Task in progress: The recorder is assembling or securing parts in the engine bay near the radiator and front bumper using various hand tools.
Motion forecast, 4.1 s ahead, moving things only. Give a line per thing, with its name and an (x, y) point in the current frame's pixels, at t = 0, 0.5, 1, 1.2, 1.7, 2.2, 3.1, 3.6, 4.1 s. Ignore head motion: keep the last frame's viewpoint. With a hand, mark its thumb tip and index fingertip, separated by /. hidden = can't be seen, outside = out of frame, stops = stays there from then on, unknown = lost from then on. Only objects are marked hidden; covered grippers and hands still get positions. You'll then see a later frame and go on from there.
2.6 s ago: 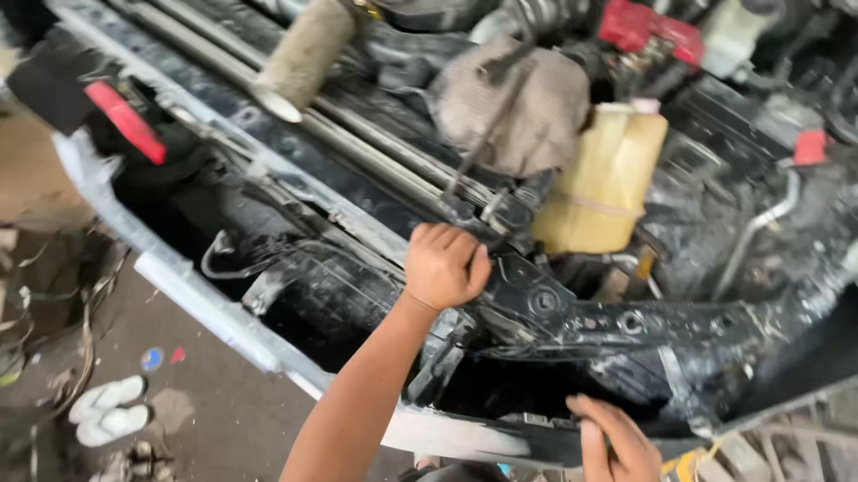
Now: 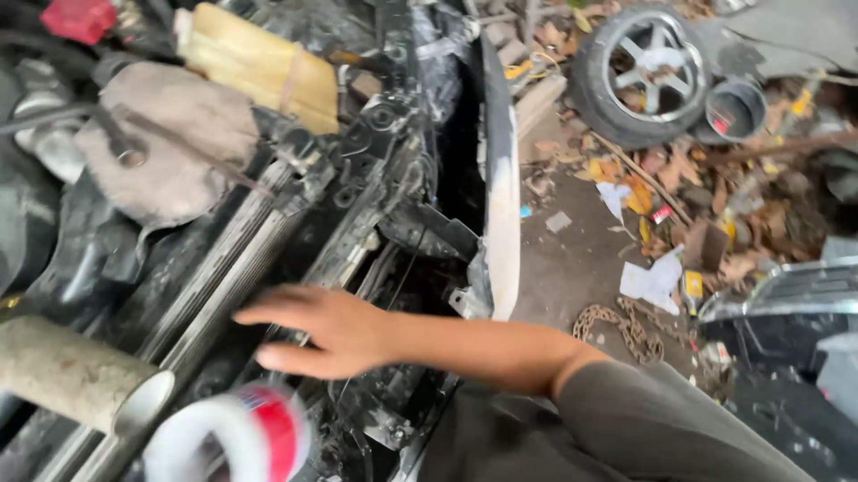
red and white plastic parts tub: hidden (343, 376) (332, 412) (336, 412) (340, 417) (357, 414) outside hidden hidden
small metal bolt: hidden hidden hidden hidden hidden (331, 403) (359, 354) (306, 413) (409, 301)
right hand: (271, 358)/(244, 313) (368, 375)/(343, 324) (370, 419)/(324, 357) (351, 420)/(303, 383) (327, 411)/(299, 408) (343, 390)/(325, 399) (377, 347)/(344, 337) (325, 422)/(303, 396) (418, 290)/(402, 289)

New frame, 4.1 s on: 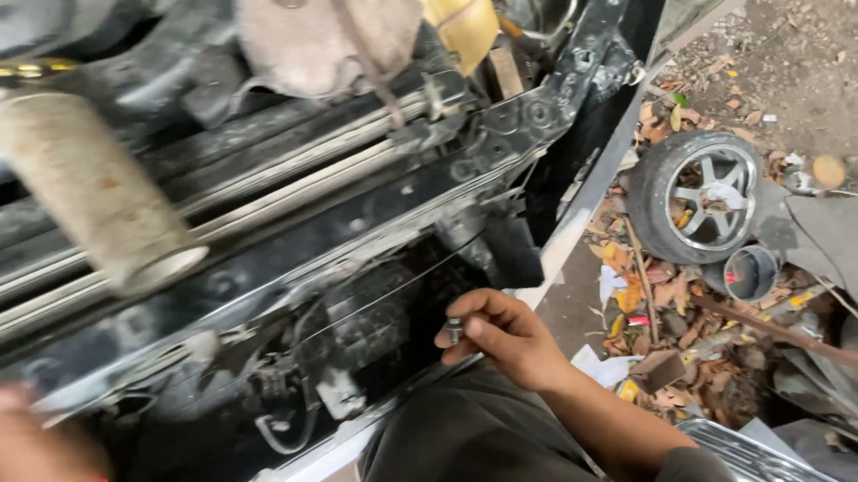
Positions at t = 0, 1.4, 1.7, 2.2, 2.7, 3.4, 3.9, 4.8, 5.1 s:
small metal bolt: (454, 328) (536, 113) hidden hidden hidden hidden hidden hidden hidden
left hand: (131, 405)/(100, 367) (542, 156)/(473, 115) (544, 158)/(474, 115) (543, 162)/(474, 119) (545, 162)/(477, 121) (550, 162)/(481, 122) (554, 169)/(494, 150) (551, 157)/(487, 112) (549, 150)/(484, 106)
right hand: (471, 324)/(452, 311) (551, 127)/(535, 116) (530, 129)/(549, 112) (542, 134)/(547, 118) (539, 135)/(546, 118) (528, 136)/(550, 123) (531, 137)/(549, 126) (545, 125)/(545, 111) (541, 120)/(554, 106)

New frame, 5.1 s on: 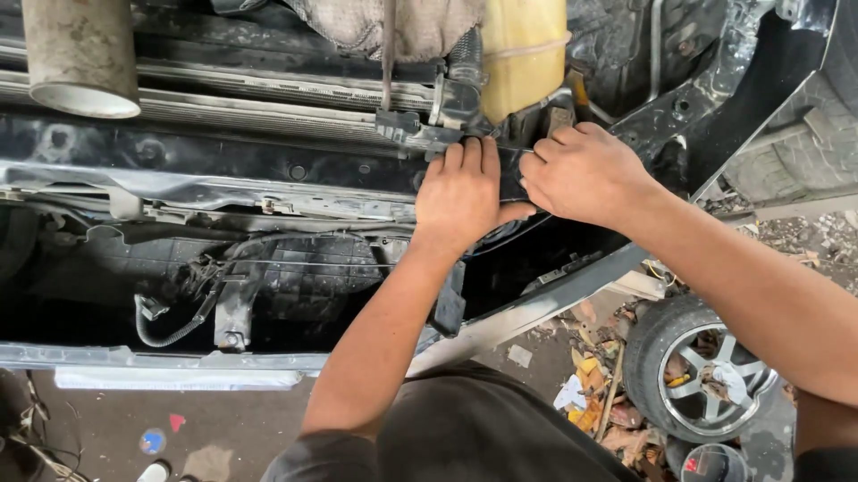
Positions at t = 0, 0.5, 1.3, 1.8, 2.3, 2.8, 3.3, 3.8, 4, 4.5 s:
Y-shaped socket wrench: hidden hidden hidden hidden (522, 282) (561, 202) (557, 139) (560, 172) (558, 187) (544, 172)
left hand: (526, 215)/(485, 140) (517, 207)/(489, 144) outside outside (461, 299)/(474, 313) (514, 171)/(517, 164) (515, 182)/(527, 153) (508, 155)/(515, 157) (515, 148)/(528, 140) (514, 167)/(537, 152)
right hand: (530, 183)/(550, 176) (531, 185)/(547, 175) (509, 325)/(521, 327) (414, 346)/(429, 344) (520, 301)/(553, 258) (577, 224)/(568, 194) (561, 175)/(572, 161) (575, 164)/(558, 167) (557, 218)/(560, 192) (565, 169)/(543, 154)

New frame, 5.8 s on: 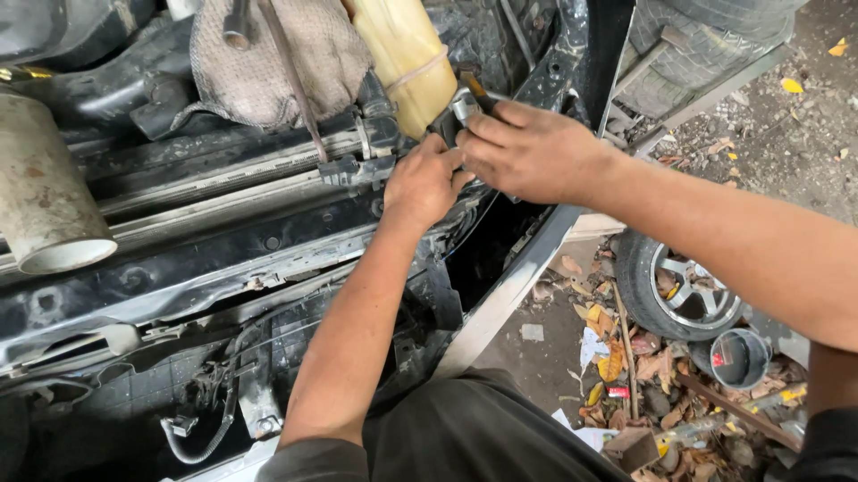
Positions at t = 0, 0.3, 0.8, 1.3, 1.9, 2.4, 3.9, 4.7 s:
Y-shaped socket wrench: (469, 123) (472, 137) (483, 151) (495, 160) (487, 150) (472, 135) (494, 158) (483, 153)
right hand: (487, 167)/(476, 153) (457, 160)/(491, 159) (503, 159)/(492, 139) (504, 145)/(491, 132) (479, 148)/(521, 159) (468, 159)/(500, 165) (499, 150)/(494, 137) (494, 179)/(506, 146)

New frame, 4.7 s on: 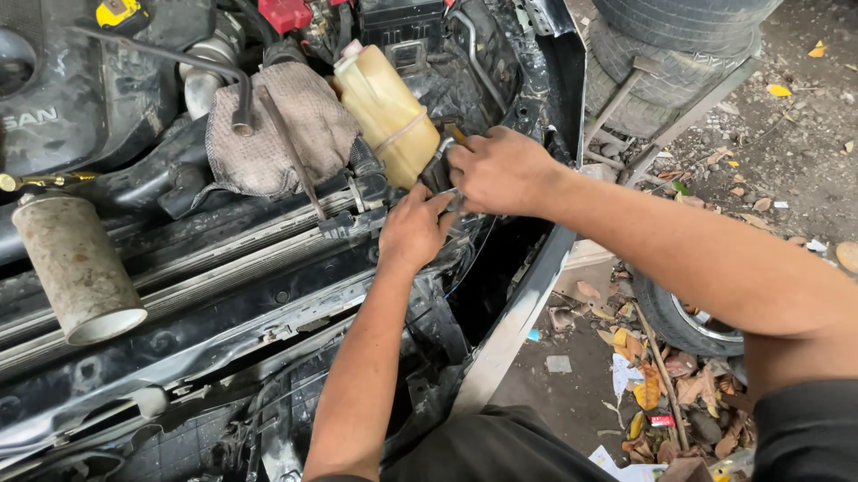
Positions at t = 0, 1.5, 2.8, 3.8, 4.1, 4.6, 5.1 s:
Y-shaped socket wrench: (456, 190) (452, 182) (448, 172) (459, 189) (467, 186) (445, 200) (440, 198)
left hand: (457, 216)/(453, 198) (456, 218)/(447, 199) (453, 218)/(449, 195) (445, 228)/(449, 199) (442, 219)/(450, 197) (450, 218)/(446, 206) (448, 218)/(435, 206)
right hand: (469, 211)/(475, 181) (472, 214)/(477, 190) (468, 195)/(467, 183) (455, 161)/(449, 159) (458, 177)/(497, 128) (447, 210)/(472, 200) (443, 220)/(433, 209)

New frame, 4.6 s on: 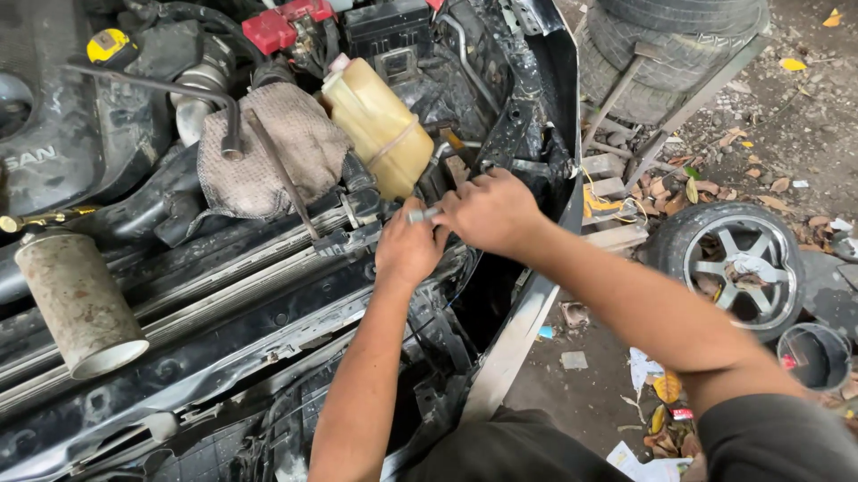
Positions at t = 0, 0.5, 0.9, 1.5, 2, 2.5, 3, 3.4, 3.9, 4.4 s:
Y-shaped socket wrench: (437, 212) (431, 211) (449, 207) (453, 222) (427, 203) (448, 196) (449, 210) (434, 219) (425, 205) (423, 215)
left hand: (444, 228)/(440, 216) (442, 229)/(429, 217) (437, 236)/(440, 212) (443, 233)/(443, 211) (446, 231)/(437, 226) (440, 242)/(436, 218) (443, 231)/(440, 209) (451, 232)/(441, 209) (445, 226)/(432, 225) (387, 184)/(376, 159)
right hand: (439, 221)/(464, 211) (434, 232)/(424, 222) (443, 180)/(437, 178) (467, 241)/(455, 212) (427, 220)/(457, 212) (444, 186)/(430, 190) (458, 234)/(440, 205) (440, 226)/(461, 202) (434, 219)/(445, 211) (425, 227)/(437, 231)

